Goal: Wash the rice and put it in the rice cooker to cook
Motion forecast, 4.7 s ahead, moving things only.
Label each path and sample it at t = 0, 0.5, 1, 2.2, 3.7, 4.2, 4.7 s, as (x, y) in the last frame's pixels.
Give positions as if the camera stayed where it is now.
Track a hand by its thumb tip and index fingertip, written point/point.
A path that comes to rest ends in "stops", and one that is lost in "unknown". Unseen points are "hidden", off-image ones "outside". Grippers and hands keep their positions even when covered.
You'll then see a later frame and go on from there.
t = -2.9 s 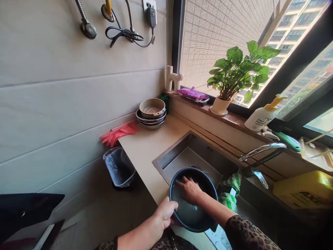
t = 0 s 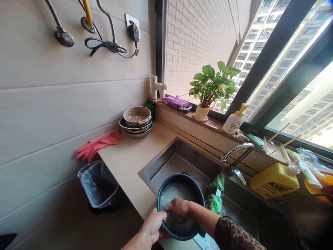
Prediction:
rice cooker inner pot with rice: (181, 206) (182, 205) (183, 206) (181, 206) (190, 195) stops
left hand: (167, 221)/(165, 213) (167, 223)/(170, 209) (167, 221)/(169, 204) unknown
right hand: (168, 211)/(170, 220) (165, 207)/(168, 190) (166, 210)/(166, 191) (198, 200)/(201, 186) (202, 206)/(197, 215) (202, 203)/(197, 212) (202, 201)/(193, 210)

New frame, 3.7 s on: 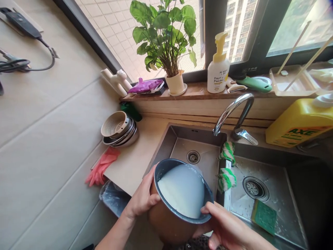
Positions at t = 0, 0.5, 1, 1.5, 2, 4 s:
rice cooker inner pot with rice: (180, 199) (181, 195) (180, 197) (179, 197) (179, 195) (206, 154)
chrome faucet lever: (248, 137) (248, 137) (248, 137) (248, 137) (248, 137) (243, 132)
left hand: (159, 199)/(166, 163) (163, 190)/(169, 161) (163, 184)/(169, 164) (164, 179)/(171, 165) (166, 175)/(171, 163) (201, 166)/(200, 158)
right hand: (199, 204)/(200, 211) (200, 199)/(199, 208) (199, 198)/(194, 208) (199, 195)/(190, 209) (198, 193)/(186, 210) (241, 128)/(242, 135)

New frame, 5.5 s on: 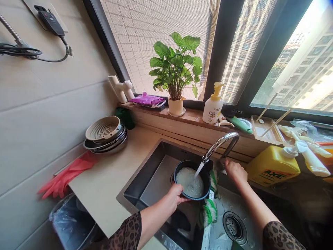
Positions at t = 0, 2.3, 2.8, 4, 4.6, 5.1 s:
rice cooker inner pot with rice: (191, 181) (175, 220) (163, 239) (155, 232) (156, 226) (156, 224)
left hand: (186, 192)/(184, 184) (157, 243)/(157, 231) outside/(140, 209) (139, 189)/(154, 190) (147, 183)/(159, 187) (150, 179)/(160, 185)

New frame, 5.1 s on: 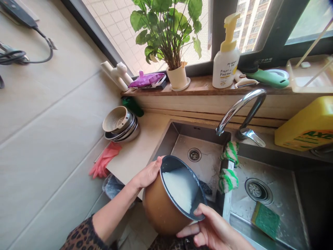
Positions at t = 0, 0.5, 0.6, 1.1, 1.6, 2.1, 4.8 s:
left hand: (161, 157)/(175, 162) (164, 154)/(176, 161) (165, 154)/(177, 161) (170, 151)/(180, 164) (172, 151)/(181, 162) (170, 153)/(180, 159) unknown

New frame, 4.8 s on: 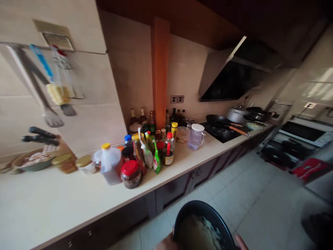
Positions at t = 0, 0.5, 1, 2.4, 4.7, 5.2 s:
rice cooker inner pot with rice: (203, 228) hidden hidden (205, 142) hidden hidden
translucent water pitcher with white lid: (196, 137) (196, 137) (196, 137) (208, 148) (207, 145) (206, 145)

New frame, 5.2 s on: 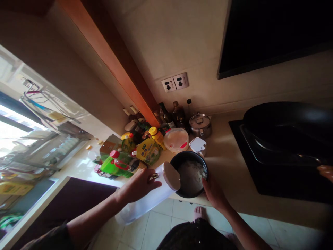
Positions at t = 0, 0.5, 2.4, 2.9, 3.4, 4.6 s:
rice cooker inner pot with rice: hidden (190, 174) (188, 181) (187, 181) (186, 180) hidden
translucent water pitcher with white lid: (150, 193) (152, 192) (126, 200) (135, 198) (142, 197) (144, 192)
left hand: (160, 181)/(151, 184) (159, 181)/(150, 184) (114, 211)/(114, 214) unknown

